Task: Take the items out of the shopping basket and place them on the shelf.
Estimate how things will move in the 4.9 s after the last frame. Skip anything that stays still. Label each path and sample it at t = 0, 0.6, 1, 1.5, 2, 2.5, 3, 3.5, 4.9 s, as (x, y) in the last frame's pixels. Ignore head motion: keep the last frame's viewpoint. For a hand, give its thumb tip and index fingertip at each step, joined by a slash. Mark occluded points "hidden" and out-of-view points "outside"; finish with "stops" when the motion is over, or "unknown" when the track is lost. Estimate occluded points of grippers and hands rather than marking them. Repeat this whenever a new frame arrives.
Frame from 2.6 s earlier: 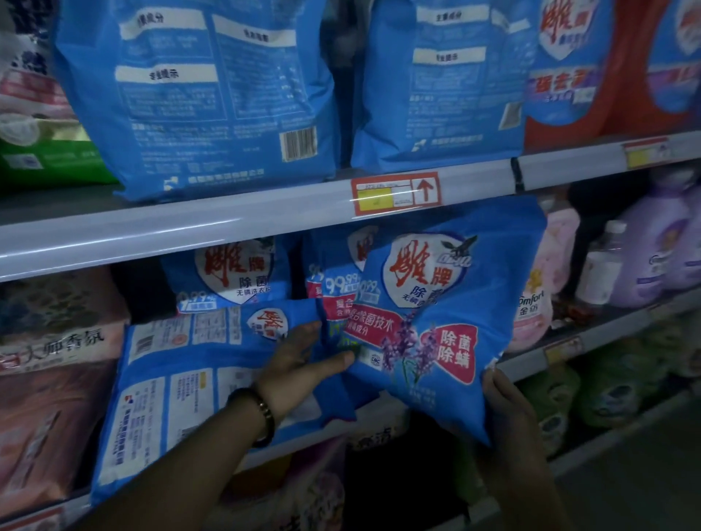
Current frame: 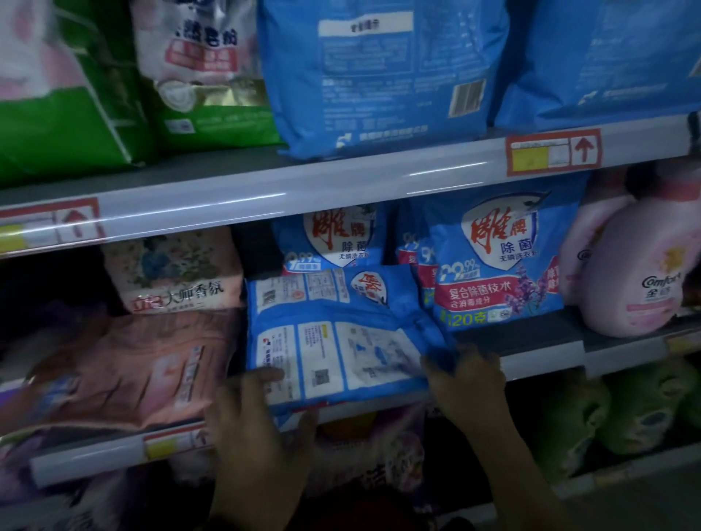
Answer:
blue detergent powder bag: (337, 337) (322, 325) (248, 309) (192, 333) stops
blue detergent powder bag: hidden hidden (353, 336) (353, 336) (344, 319) (328, 286) (346, 281) (340, 278) (357, 270)
left hand: (313, 416)/(287, 377) (364, 380)/(336, 315) (221, 334)/(226, 336) (178, 351)/(157, 375) (342, 393)/(320, 330) (307, 334)/(307, 319) (309, 279)/(313, 280) (339, 341)/(310, 301) (222, 377)/(199, 373)
right hand: (423, 358)/(452, 357) (390, 329)/(385, 343) (319, 335)/(314, 340) (402, 358)/(399, 383) (355, 331)/(368, 357) (285, 331)/(277, 325) (346, 362)/(360, 315) (339, 366)/(356, 316) (237, 396)/(234, 357)

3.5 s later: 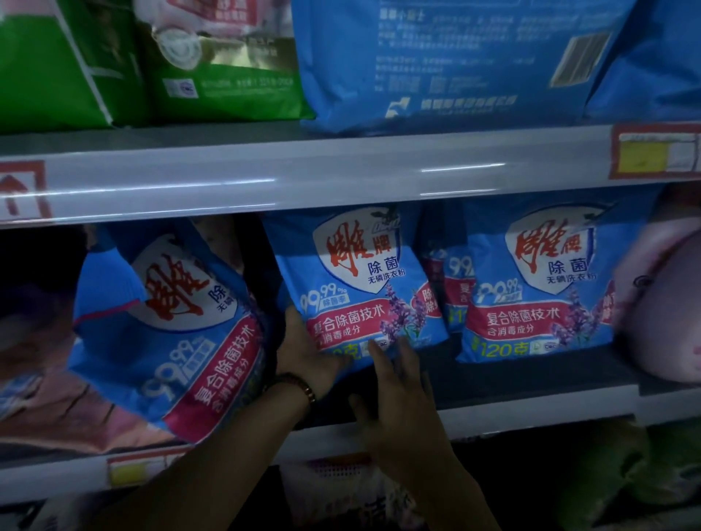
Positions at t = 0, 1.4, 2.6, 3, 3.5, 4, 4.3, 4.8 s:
blue detergent powder bag: (173, 328) (176, 338) (276, 392) (367, 314) (374, 304) (372, 298) (375, 302) (358, 317)
blue detergent powder bag: (356, 285) (375, 276) (375, 276) hidden hidden hidden hidden hidden
left hand: (350, 359)/(321, 309) (209, 398)/(182, 389) (238, 450)/(252, 419) (306, 337)/(312, 316) (345, 354)/(307, 333) (326, 349)/(306, 350) (329, 348)/(308, 353) (133, 445)/(121, 440)
right hand: (349, 392)/(373, 333) (225, 426)/(226, 375) (394, 388)/(386, 368) (426, 369)/(449, 363) (400, 375)/(461, 336) (359, 395)/(408, 326) (334, 405)/(377, 351) (179, 467)/(197, 410)

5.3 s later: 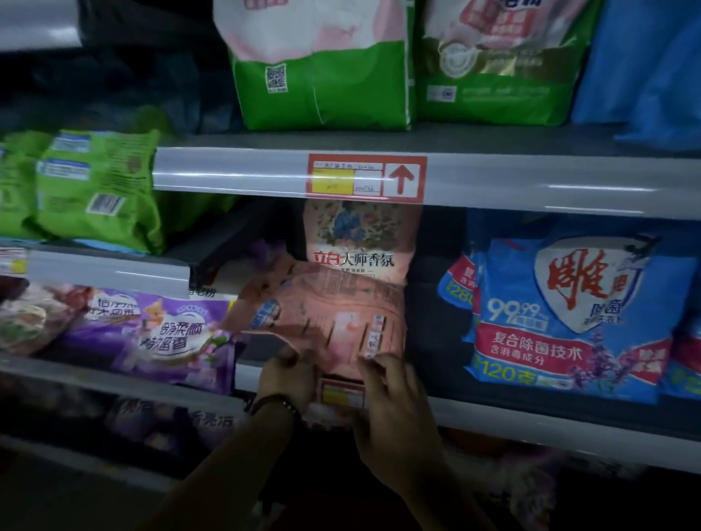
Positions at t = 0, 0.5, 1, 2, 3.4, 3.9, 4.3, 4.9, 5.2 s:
pink floral detergent bag: (326, 317) (350, 287) (353, 289) (359, 260) (348, 268) stops
white and green soap powder bag: (323, 49) (323, 49) (323, 49) (323, 49) (323, 49) (326, 18) (330, 21) outside outside
left hand: (315, 345)/(320, 369) (355, 333)/(372, 329) (317, 343)/(271, 295) (333, 299)/(312, 285) (297, 201)/(274, 131) (298, 188)/(296, 160) (300, 201)/(311, 131) (377, 114)/(334, 36) (393, 34)/outside
right hand: (352, 411)/(361, 357) (371, 353)/(372, 316) (374, 314)/(366, 315) (386, 305)/(405, 288) (356, 118)/(366, 125) (357, 66)/(390, 42) (349, 69)/(396, 46) (302, 12)/(380, 26) outside

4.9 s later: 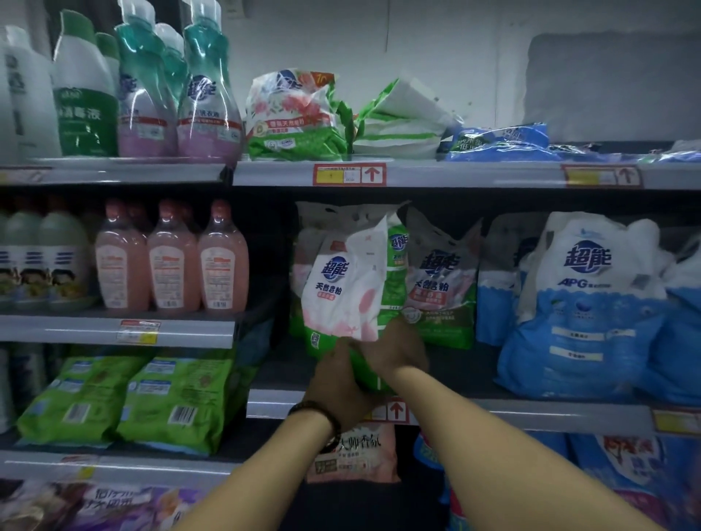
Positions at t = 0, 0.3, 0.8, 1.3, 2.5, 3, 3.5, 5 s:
white and green soap powder bag: (356, 293) (355, 286) (354, 282) (356, 283) (338, 280) (339, 277) (365, 283) (365, 283)
blue and white spouted detergent pouch: (677, 323) (677, 323) (677, 323) (677, 323) (677, 323) (677, 323) (677, 323) outside
left hand: (390, 396)/(364, 351) (396, 368)/(362, 327) (322, 335)/(320, 327) (340, 349)/(294, 321) (350, 333)/(336, 287) (346, 349)/(346, 284) (491, 352)/(470, 313) (643, 371)/(631, 357)
right hand: (348, 337)/(379, 331) (358, 317)/(375, 327) (314, 324)/(319, 328) (358, 325)/(375, 294) (358, 362)/(362, 297) (363, 349)/(363, 295) (518, 356)/(512, 339) outside/(698, 261)

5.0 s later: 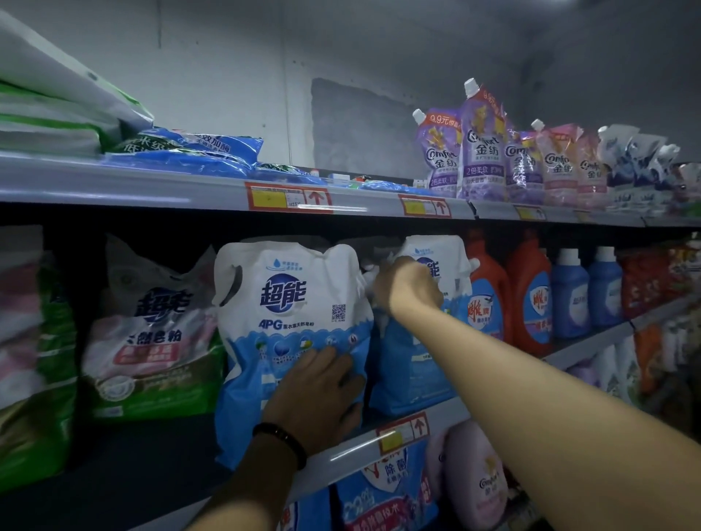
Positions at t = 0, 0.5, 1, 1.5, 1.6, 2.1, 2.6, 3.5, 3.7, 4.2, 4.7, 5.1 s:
blue and white spouted detergent pouch: (422, 325) (463, 335) (586, 401) (560, 395) (539, 385) (466, 339) (435, 320) (417, 320) (415, 318) (421, 322) stops
blue and white spouted detergent pouch: (294, 345) (294, 345) (294, 345) (294, 345) (294, 345) (294, 345) (294, 345) (294, 345) (294, 345) (293, 350) (192, 359) (115, 364)
blue and white spouted detergent pouch: hidden hidden hidden hidden hidden hidden hidden hidden hidden hidden (319, 322) (298, 333)
left hand: (360, 402)/(351, 389) (359, 408)/(352, 396) (472, 392)/(464, 405) (543, 413)/(476, 390) (520, 387)/(445, 364) (448, 341)/(419, 332) (432, 327)/(408, 321) (414, 320)/(379, 311) (412, 324)/(370, 316) (367, 381)/(369, 353) (295, 422)/(292, 399) (209, 454)/(203, 443)
right hand: (397, 268)/(396, 280) (489, 195)/(482, 237) (577, 160)/(552, 205) (606, 196)/(592, 249) (612, 206)/(596, 260) (517, 404)/(511, 358) (468, 353)/(475, 320) (423, 354)/(458, 310) (415, 363)/(444, 322) (418, 377)/(437, 338) (352, 394)/(360, 379) (280, 375)/(301, 386)

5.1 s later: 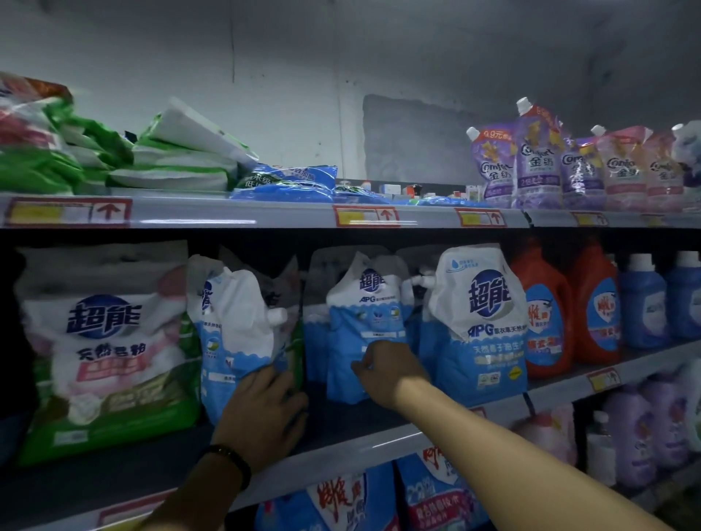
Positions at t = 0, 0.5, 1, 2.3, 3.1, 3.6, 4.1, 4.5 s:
blue and white spouted detergent pouch: (369, 326) (368, 326) (366, 327) (356, 333) stops
left hand: (303, 418)/(297, 409) (303, 423)/(299, 409) (302, 422)/(297, 410) (300, 422)/(294, 410) (362, 417)/(363, 376) (366, 418)/(367, 378) (314, 444)/(319, 394) (304, 463)/(302, 413)
right hand: (355, 360)/(371, 371) (314, 315)/(342, 321) (333, 325)/(339, 330) (357, 380)/(389, 337) (362, 408)/(381, 349) (369, 395)/(369, 378) (252, 356)/(273, 356) (277, 308)/(288, 324)

